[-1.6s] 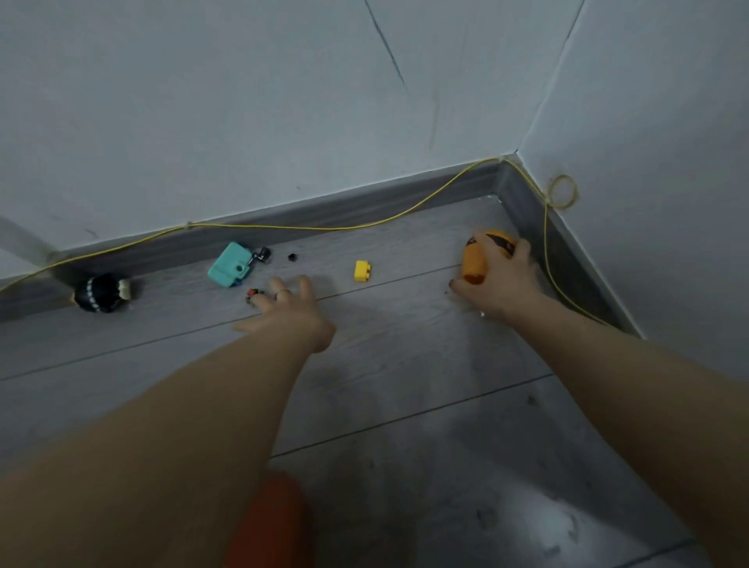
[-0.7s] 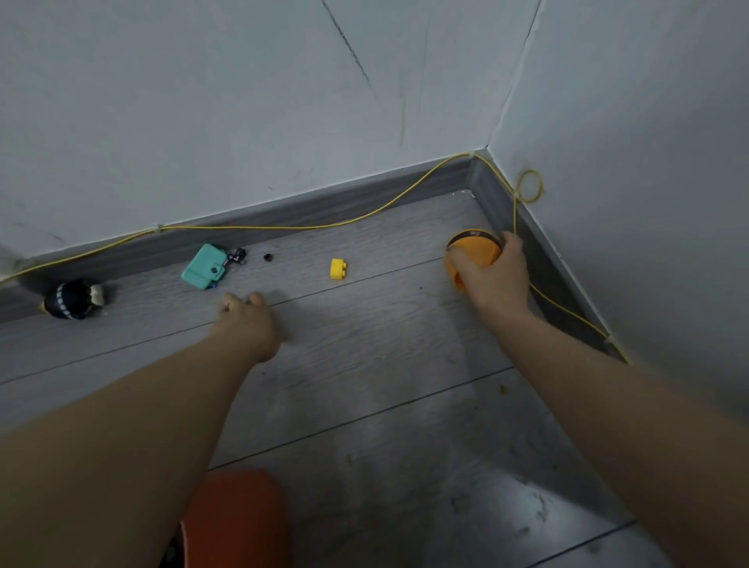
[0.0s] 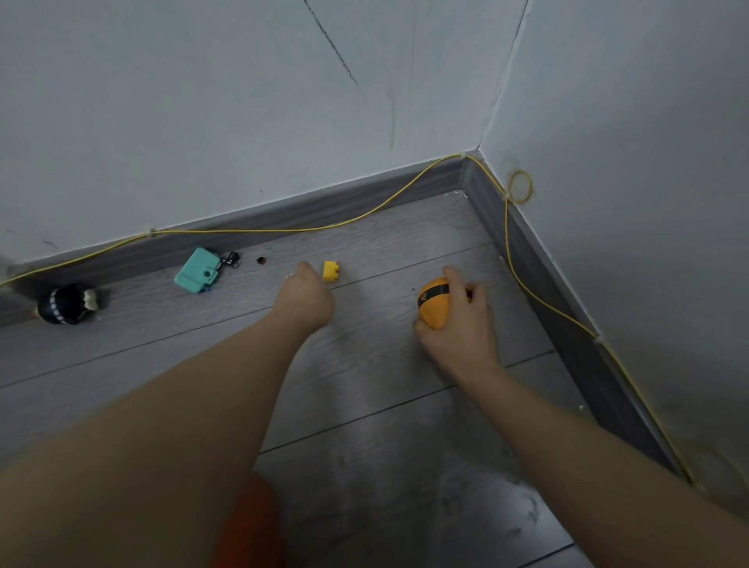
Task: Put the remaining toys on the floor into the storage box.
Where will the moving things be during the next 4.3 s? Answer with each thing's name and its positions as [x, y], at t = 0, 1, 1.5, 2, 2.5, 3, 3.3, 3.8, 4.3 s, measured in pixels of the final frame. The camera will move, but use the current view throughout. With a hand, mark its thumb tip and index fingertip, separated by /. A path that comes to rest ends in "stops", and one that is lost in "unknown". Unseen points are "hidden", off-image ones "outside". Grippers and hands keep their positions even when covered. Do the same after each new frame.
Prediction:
orange barrel toy with black stripe: [434, 302] [407, 293] [116, 226] outside stops
small white toy: hidden hidden [283, 268] outside stops
yellow building block: [331, 271] [332, 279] outside outside stops
teal toy camera: [198, 271] [198, 271] [198, 271] [198, 271] [198, 271] [198, 271] [198, 271] [194, 267] [173, 290]
round black and white toy: [68, 305] [68, 305] [68, 305] [68, 305] [68, 305] [68, 305] [69, 298] [72, 286] [96, 329]
orange storage box: [249, 527] [249, 527] [249, 527] [249, 527] outside [72, 558] stops
left hand: [315, 288]/[308, 283] [339, 276]/[313, 280] outside outside outside outside [27, 308]/[17, 287] [113, 308]/[95, 290] [105, 330]/[80, 318]
right hand: [416, 320]/[447, 267] [377, 310]/[422, 256] outside outside [15, 487]/[46, 533] outside [148, 294]/[190, 260] [174, 284]/[210, 249] [153, 303]/[165, 271]

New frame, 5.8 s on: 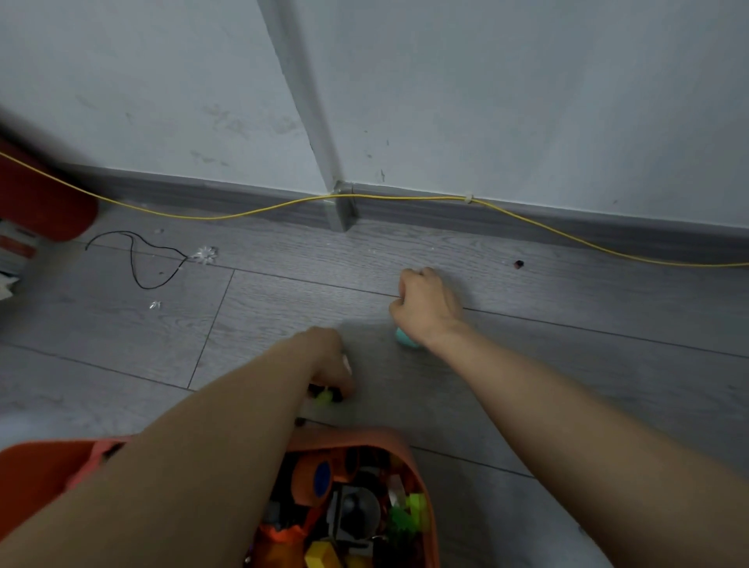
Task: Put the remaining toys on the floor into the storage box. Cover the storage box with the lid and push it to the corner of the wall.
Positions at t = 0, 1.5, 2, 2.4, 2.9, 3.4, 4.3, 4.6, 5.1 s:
teal toy camera: [407, 337] [332, 288] outside stops
round black and white toy: [334, 377] [36, 418] hidden hidden hidden hidden hidden hidden hidden
small lime green toy: [324, 396] [203, 350] outside hidden hidden hidden hidden hidden hidden
left hand: [349, 395]/[336, 383] [252, 325]/[243, 328] outside [237, 331]/[246, 330] [281, 315]/[281, 324] [294, 335]/[291, 343] [129, 371]/[58, 433] outside outside
right hand: [401, 297]/[404, 290] [283, 257]/[289, 259] [233, 486]/[252, 469] [317, 325]/[313, 331] [314, 378]/[283, 381] [290, 402]/[281, 414] [197, 555]/[212, 566] outside outside

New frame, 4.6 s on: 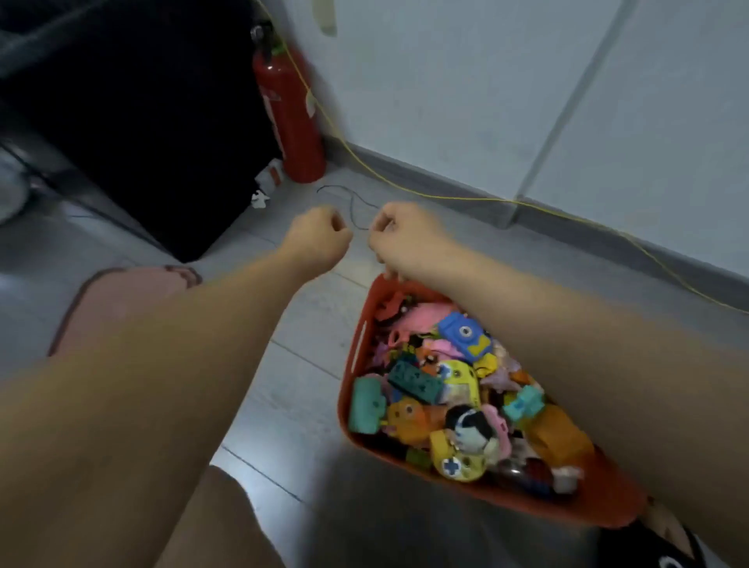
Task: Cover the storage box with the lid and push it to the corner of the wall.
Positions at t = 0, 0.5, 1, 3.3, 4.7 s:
pink box lid: [123, 299] [123, 299] [132, 347] [349, 169] [464, 364]
left hand: [342, 232]/[341, 238] [160, 356]/[130, 344] [161, 381]/[152, 375] [293, 149]/[310, 159] [347, 358]/[326, 378]
right hand: [378, 237]/[373, 241] [172, 369]/[186, 361] [144, 376]/[164, 380] [516, 249]/[525, 228] [634, 433]/[642, 428]

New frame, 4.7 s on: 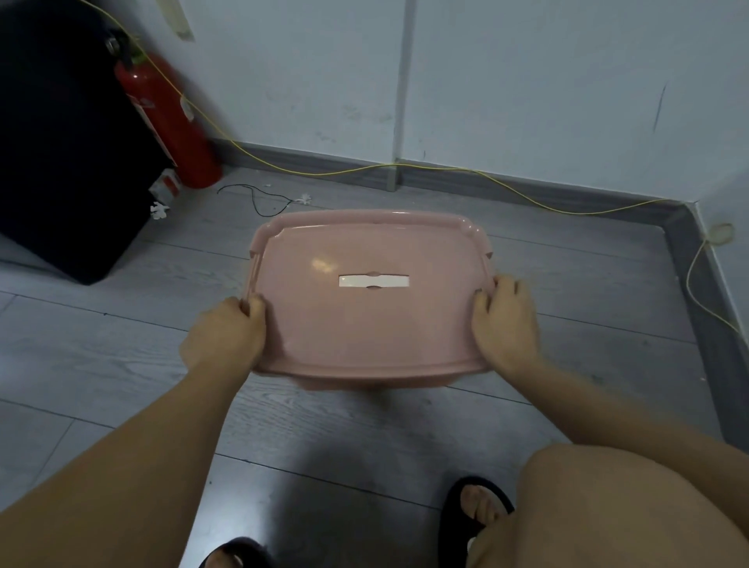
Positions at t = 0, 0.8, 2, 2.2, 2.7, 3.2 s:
pink box lid: [372, 295] [377, 288] [608, 162] [719, 122] [706, 162] [663, 186]
left hand: [252, 294]/[239, 320] [282, 273]/[263, 291] [516, 104]/[462, 148] [616, 63]/[549, 112] [621, 131]/[588, 156] [596, 160]/[569, 179]
right hand: [485, 289]/[494, 288] [488, 269]/[486, 256] outside outside outside outside

